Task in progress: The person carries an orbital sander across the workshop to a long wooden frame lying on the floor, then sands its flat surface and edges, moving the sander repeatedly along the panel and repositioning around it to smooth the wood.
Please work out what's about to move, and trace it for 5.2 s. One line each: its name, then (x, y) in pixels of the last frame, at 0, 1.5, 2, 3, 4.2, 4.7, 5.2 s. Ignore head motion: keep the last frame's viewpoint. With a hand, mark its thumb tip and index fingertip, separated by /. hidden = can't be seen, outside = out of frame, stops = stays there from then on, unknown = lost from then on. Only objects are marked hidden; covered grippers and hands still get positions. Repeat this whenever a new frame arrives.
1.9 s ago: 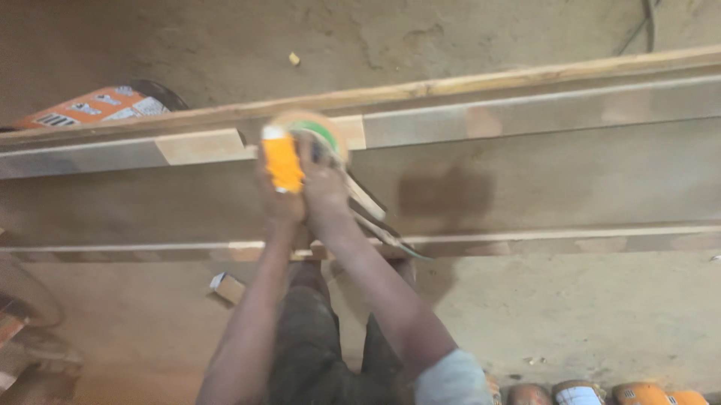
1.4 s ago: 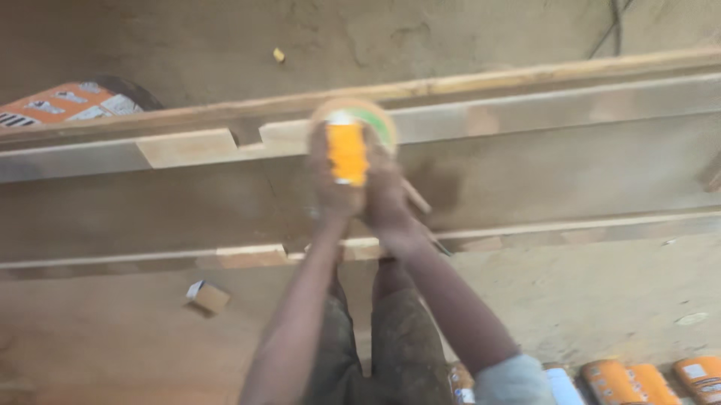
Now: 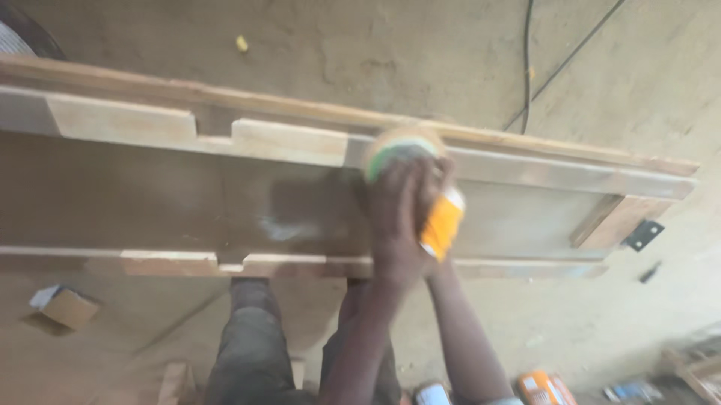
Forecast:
orbital sander with round orange pad: (407, 163) (383, 157) (441, 166) (526, 175) (671, 197) (691, 190) (678, 195)
left hand: (446, 222)/(414, 168) (417, 159)/(416, 112) (459, 171)/(473, 139) (568, 191)/(565, 148) (567, 163)/(590, 137) (656, 162)/(640, 153) (649, 159)/(628, 151)
right hand: (389, 195)/(413, 171) (355, 180)/(381, 131) (397, 204)/(407, 175) (476, 203)/(518, 161) (666, 186)/(704, 183) (688, 177)/outside (679, 188)/(718, 188)

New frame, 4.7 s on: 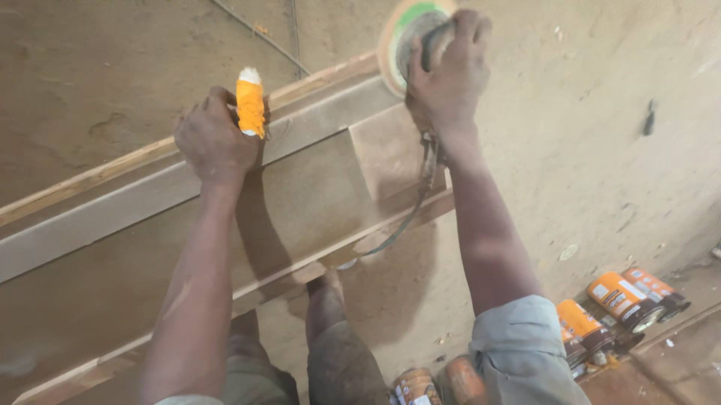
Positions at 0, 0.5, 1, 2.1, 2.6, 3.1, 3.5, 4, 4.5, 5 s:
orbital sander with round orange pad: (426, 49) (427, 63) (363, 167) (384, 138) (393, 189) (353, 139) (376, 192) (429, 205) (387, 194) (378, 154)
left hand: (281, 65)/(239, 70) (277, 64)/(239, 73) (404, 213)/(410, 177) (402, 153)/(405, 131) (416, 215)/(426, 191) (319, 118)/(336, 108) (405, 215)/(401, 192) (458, 243)/(470, 217) (411, 233)/(417, 206) (375, 163)/(381, 133)
right hand: (411, 36)/(452, 7) (422, 54)/(457, 25) (338, 193)/(355, 168) (353, 136)/(376, 113) (361, 206)/(374, 193) (331, 143)/(354, 116) (335, 227)/(356, 200) (403, 237)/(428, 215) (366, 225)/(383, 203) (363, 151)/(368, 131)

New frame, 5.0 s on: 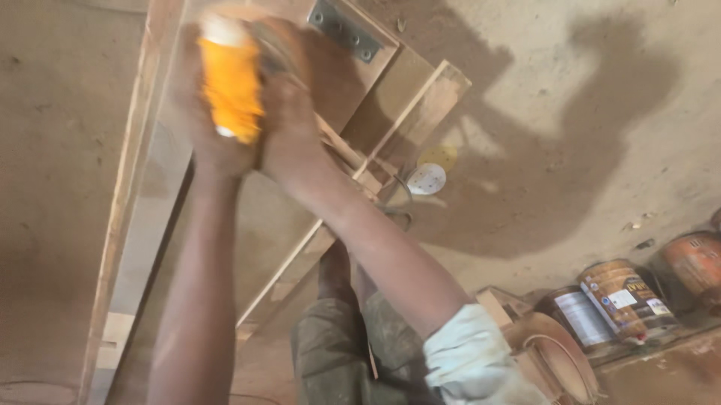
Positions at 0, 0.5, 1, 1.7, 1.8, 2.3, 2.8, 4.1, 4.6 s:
orbital sander with round orange pad: (268, 65) (431, 129) (336, 218) (429, 87) (470, 42) (357, 154) (233, 308) (208, 328) (221, 313)
left hand: (261, 82)/(219, 40) (492, 140)/(498, 101) (353, 232)/(338, 214) (494, 95)/(474, 59) (545, 49)/outside (381, 172)/(349, 155) (214, 345)/(203, 332) (204, 347)/(195, 341) (210, 344)/(200, 339)
right hand: (256, 71)/(244, 40) (412, 138)/(439, 91) (354, 223)/(347, 189) (456, 114)/(479, 45) (498, 62)/outside (404, 173)/(395, 121) (262, 305)/(232, 290) (236, 329)/(220, 316) (259, 311)/(245, 298)

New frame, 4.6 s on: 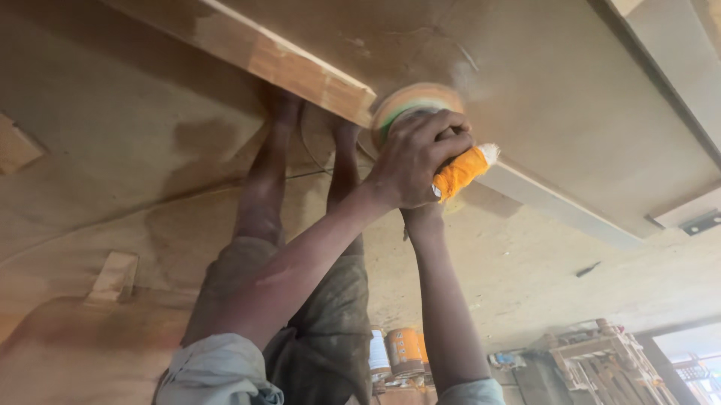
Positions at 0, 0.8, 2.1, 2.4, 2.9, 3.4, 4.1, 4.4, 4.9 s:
orbital sander with round orange pad: (419, 126) (411, 151) (362, 148) (437, 171) (404, 150) (232, 58) (268, 72) (162, 17) (338, 105)
left hand: (466, 170)/(469, 149) (448, 201)/(449, 178) (399, 189)/(398, 170) (468, 211)/(466, 191) (442, 184)/(443, 164) (238, 67)/(231, 50) (298, 127)/(289, 103) (192, 48)/(187, 21) (377, 148)/(384, 117)
right hand: (396, 168)/(416, 143) (385, 191)/(409, 163) (316, 195)/(342, 151) (408, 212)/(429, 185) (389, 183)/(408, 157) (224, 139)/(231, 91) (243, 146)/(268, 107) (149, 89)/(162, 40) (316, 159)/(344, 132)

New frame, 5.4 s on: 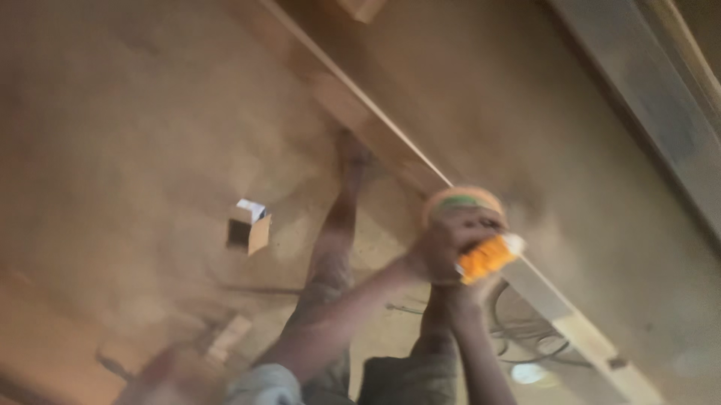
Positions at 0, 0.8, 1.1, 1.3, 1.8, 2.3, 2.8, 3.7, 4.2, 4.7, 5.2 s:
orbital sander with round orange pad: (464, 217) (266, 0) (351, 93) (424, 185) (575, 346) (534, 256) (307, 25) (294, 62) (523, 295) (422, 169) outside
left hand: (495, 261)/(505, 236) outside (344, 91)/(348, 66) (448, 214)/(452, 188) (625, 401)/(643, 381) (579, 299)/(575, 276) (246, 35)/(277, 7) (266, 60)/(266, 43) (562, 338)/(577, 326) (448, 180)/(450, 144) (183, 37)/outside
right hand: (436, 254)/(471, 234) (221, 22)/outside (314, 135)/(326, 69) (381, 220)/(411, 180) (537, 374)/(578, 362) (510, 299)/(534, 272) (286, 82)/(296, 19) (268, 84)/(283, 31) (479, 315)/(532, 295) (416, 234)/(430, 193) outside

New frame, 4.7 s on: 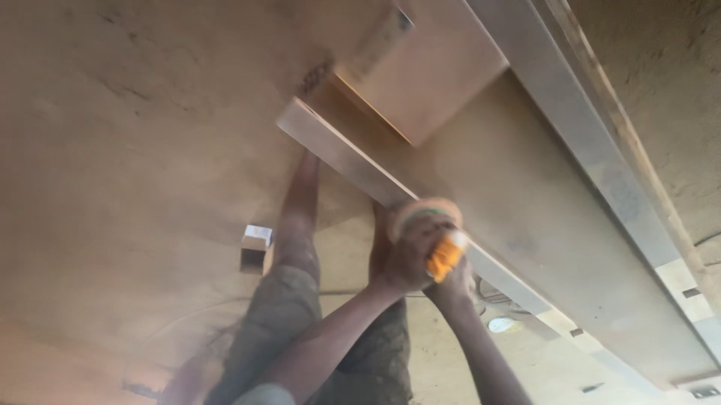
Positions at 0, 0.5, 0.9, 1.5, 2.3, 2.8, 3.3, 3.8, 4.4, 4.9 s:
orbital sander with round orange pad: (426, 227) (384, 125) (408, 109) (391, 75) (407, 86) (432, 165) (463, 228) (388, 129) (377, 61) (430, 115)
left hand: (455, 255)/(455, 228) (257, 193)/(214, 155) (269, 221)/(236, 188) (373, 145)/(344, 115) (375, 150)/(334, 114) (371, 169)/(371, 154) (288, 167)/(303, 135) (311, 153)/(316, 121) (360, 136)/(353, 118) (365, 136)/(355, 114)
right hand: (419, 268)/(429, 236) (372, 117)/(384, 97) (397, 84)/(408, 84) (374, 29)/(391, 60) (388, 46)/(405, 68) (418, 130)/(446, 148) (457, 200)/(489, 210) (377, 99)/(405, 126) (347, 23)/(367, 40) (410, 83)/(430, 104)

